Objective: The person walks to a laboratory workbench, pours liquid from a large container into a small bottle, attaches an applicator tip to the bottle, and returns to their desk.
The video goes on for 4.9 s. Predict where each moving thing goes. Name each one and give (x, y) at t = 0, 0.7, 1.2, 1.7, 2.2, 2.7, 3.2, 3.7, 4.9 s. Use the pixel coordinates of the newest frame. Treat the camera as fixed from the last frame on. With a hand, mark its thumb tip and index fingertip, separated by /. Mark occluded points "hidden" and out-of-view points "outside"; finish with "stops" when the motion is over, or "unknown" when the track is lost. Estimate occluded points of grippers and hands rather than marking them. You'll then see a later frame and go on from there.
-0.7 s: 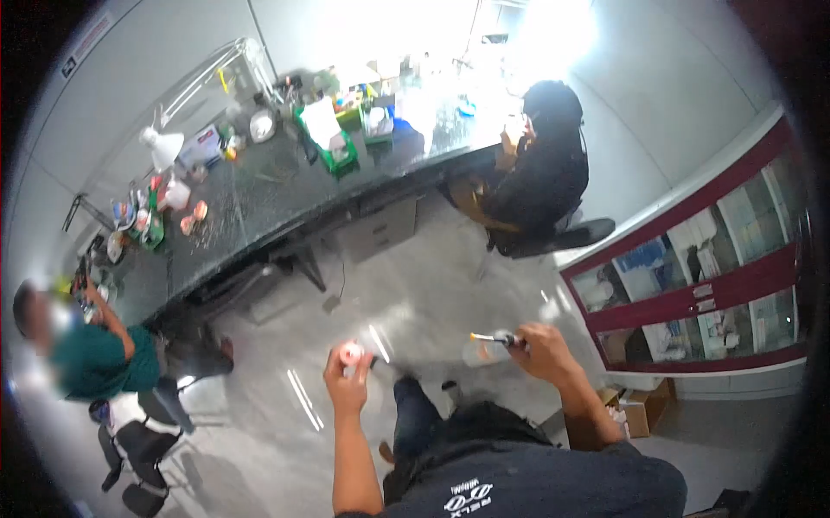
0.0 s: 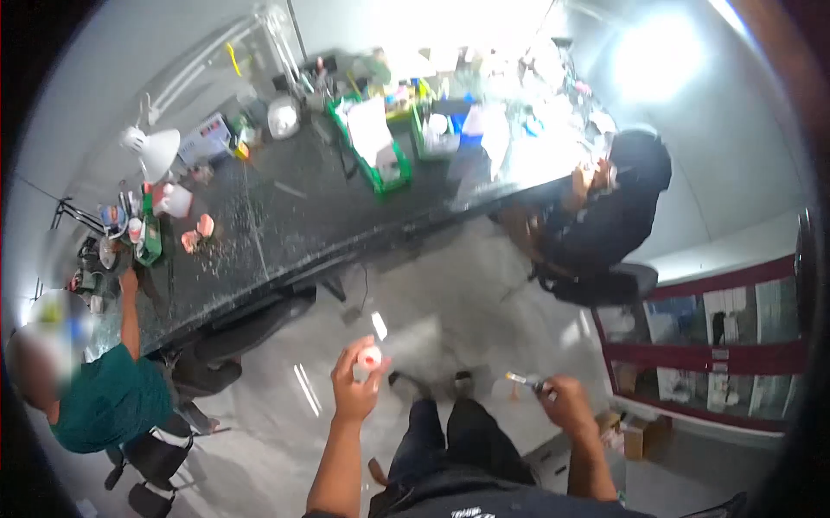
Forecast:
small bottle of pink liquid: (370, 359) (339, 358) (376, 466) (425, 506) (347, 500) outside outside outside outside
black-handled brush applicator: (529, 382) (336, 189) (341, 165) (427, 305) (273, 397) outside outside outside hidden
clear plastic bottle: (511, 390) (346, 198) (342, 198) (342, 198) hidden hidden hidden hidden hidden
left hand: (386, 358)/(371, 340) (356, 344)/(333, 338) (387, 451)/(359, 456) (437, 497)/(415, 499) (356, 485)/(333, 491) (263, 516)/outside outside outside outside
right hand: (538, 387)/(544, 381) (344, 185)/(353, 185) (349, 175)/(343, 162) (439, 316)/(429, 303) (324, 407)/(256, 385) outside outside outside unknown

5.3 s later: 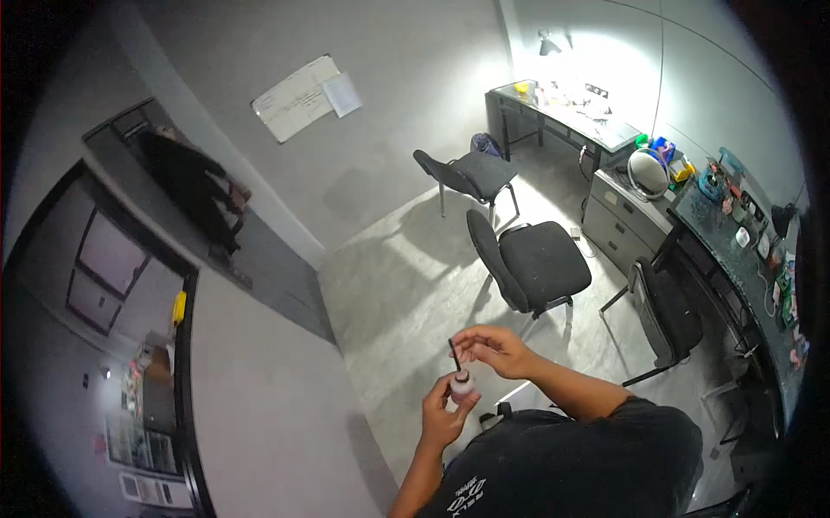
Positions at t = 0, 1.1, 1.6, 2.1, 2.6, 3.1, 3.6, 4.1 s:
small bottle of pink liquid: (462, 388) (462, 147) (473, 123) (486, 116) (589, 127) (628, 144) stops
black-handled brush applicator: (458, 363) (466, 131) (477, 111) (489, 104) (598, 118) (631, 138) stops
black padded chair: (472, 174) (472, 174) (469, 175) (478, 157) (485, 161) (500, 141) (517, 125) hidden
left hand: (475, 391)/(463, 375) (468, 160)/(471, 152) (450, 170)/(440, 168) (451, 143)/(445, 147) (448, 151)/(445, 154) (503, 140)/(498, 143) (510, 110)/(507, 112) (511, 116)/(511, 120)
right hand: (468, 351)/(455, 339) (458, 151)/(470, 136) (471, 127)/(478, 127) (484, 119)/(492, 120) (590, 129)/(593, 129) (623, 144)/(631, 146) (598, 139)/(613, 141) (536, 161)/(545, 175)

